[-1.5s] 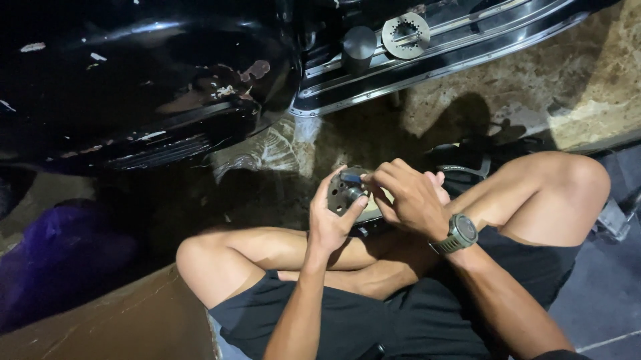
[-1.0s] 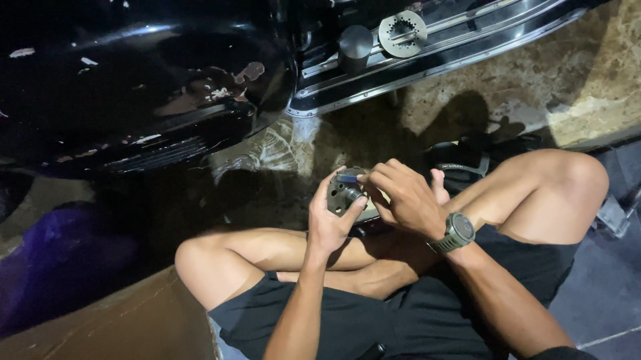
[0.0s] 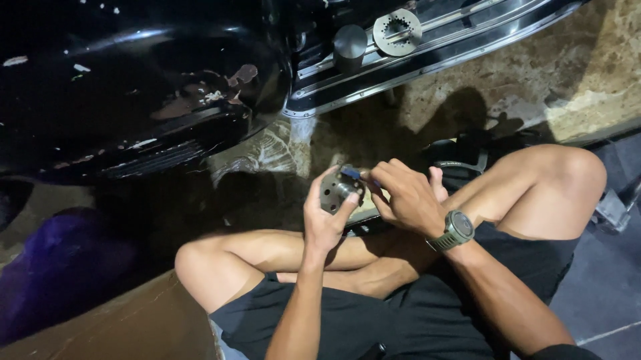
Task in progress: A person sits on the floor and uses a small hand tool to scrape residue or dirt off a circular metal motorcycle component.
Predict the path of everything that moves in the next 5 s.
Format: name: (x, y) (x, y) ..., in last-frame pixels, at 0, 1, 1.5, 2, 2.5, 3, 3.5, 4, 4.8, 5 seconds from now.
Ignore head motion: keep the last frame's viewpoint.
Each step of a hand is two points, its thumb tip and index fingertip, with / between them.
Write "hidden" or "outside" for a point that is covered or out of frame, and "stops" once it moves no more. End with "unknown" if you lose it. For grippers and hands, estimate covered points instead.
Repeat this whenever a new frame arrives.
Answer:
round perforated metal clutch plate with hub: (340, 191) (336, 190) (327, 187) (327, 185) (323, 185) (327, 185) stops
small blue-handled brush: (355, 175) (355, 174) (353, 178) (357, 176) (348, 195) (349, 197) (351, 197) (354, 196) (348, 201) (348, 202)
left hand: (360, 198)/(337, 169) (351, 194)/(330, 168) (341, 187)/(319, 165) (338, 186)/(318, 169) (336, 186)/(314, 170) (342, 189)/(317, 171) (346, 189)/(325, 176) stops
right hand: (372, 189)/(377, 191) (370, 192)/(379, 192) (370, 196)/(377, 193) (374, 193)/(376, 188) (369, 207)/(369, 198) (371, 208)/(374, 201) (372, 207)/(374, 200) (375, 203)/(379, 200) (371, 207)/(375, 202) (371, 204)/(375, 203)

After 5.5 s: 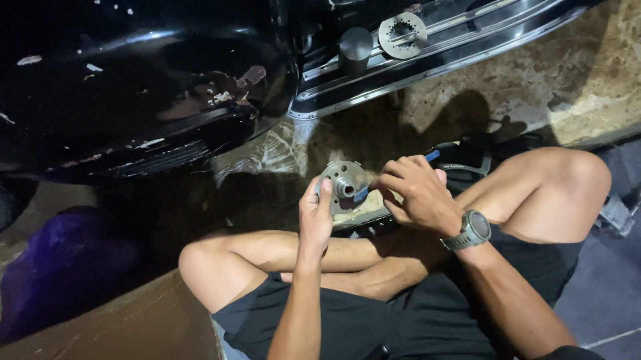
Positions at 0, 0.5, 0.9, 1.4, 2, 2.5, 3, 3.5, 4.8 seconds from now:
small blue-handled brush: (363, 193) (362, 194) (361, 194) (350, 200) (351, 201) (358, 196) (353, 205) (348, 208) (353, 203)
left hand: (330, 181)/(339, 174) (324, 179)/(338, 173) (321, 179)/(334, 172) stops
right hand: (385, 196)/(388, 196) (384, 197)/(387, 197) (385, 199)/(385, 197) (374, 204)/(373, 202) (376, 203)/(375, 202) (383, 199)/(381, 200) (375, 199)/(374, 202) (373, 201)/(370, 203) (378, 201)/(379, 201)

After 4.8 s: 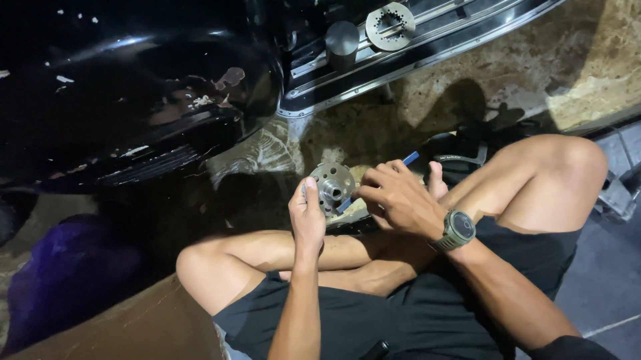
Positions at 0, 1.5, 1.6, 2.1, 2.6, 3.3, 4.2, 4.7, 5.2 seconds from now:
round perforated metal clutch plate with hub: (333, 189) (332, 190) (335, 191) (339, 191) (335, 189) (345, 194) (344, 193) (338, 190) (335, 189)
small blue-handled brush: (347, 204) (353, 187) (354, 183) (354, 179) (351, 179) (351, 180) (352, 177) stops
left hand: (311, 183)/(328, 187) (312, 181)/(329, 183) (314, 182)/(330, 183) (317, 183)/(333, 183) (315, 184)/(329, 180) (324, 186)/(340, 183) (323, 185)/(337, 181) (318, 185)/(331, 180) (312, 185)/(331, 181)
right hand: (371, 201)/(372, 201) (376, 190)/(374, 189) (377, 186)/(373, 185) (376, 186)/(375, 185) (374, 188)/(372, 187) (373, 190)/(372, 187) (374, 190)/(373, 188) (376, 185)/(374, 184) (376, 186)/(376, 186)

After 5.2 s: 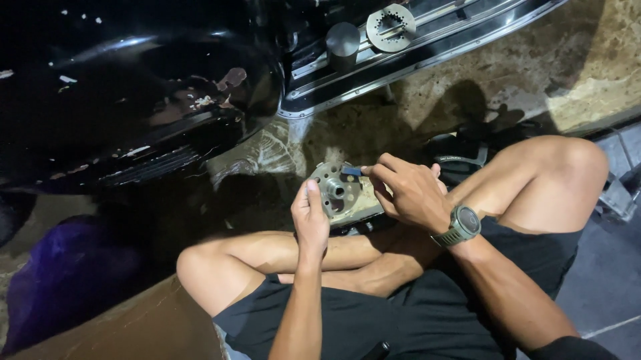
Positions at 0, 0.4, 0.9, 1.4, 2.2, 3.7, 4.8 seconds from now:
round perforated metal clutch plate with hub: (335, 188) (337, 189) (337, 187) (338, 188) (346, 192) (347, 193) (351, 193)
left hand: (313, 184)/(331, 179) (315, 183)/(332, 179) (316, 183)/(331, 177) (318, 185)/(331, 176) (339, 196)/(343, 180) (341, 203)/(342, 179) (349, 205)/(341, 169)

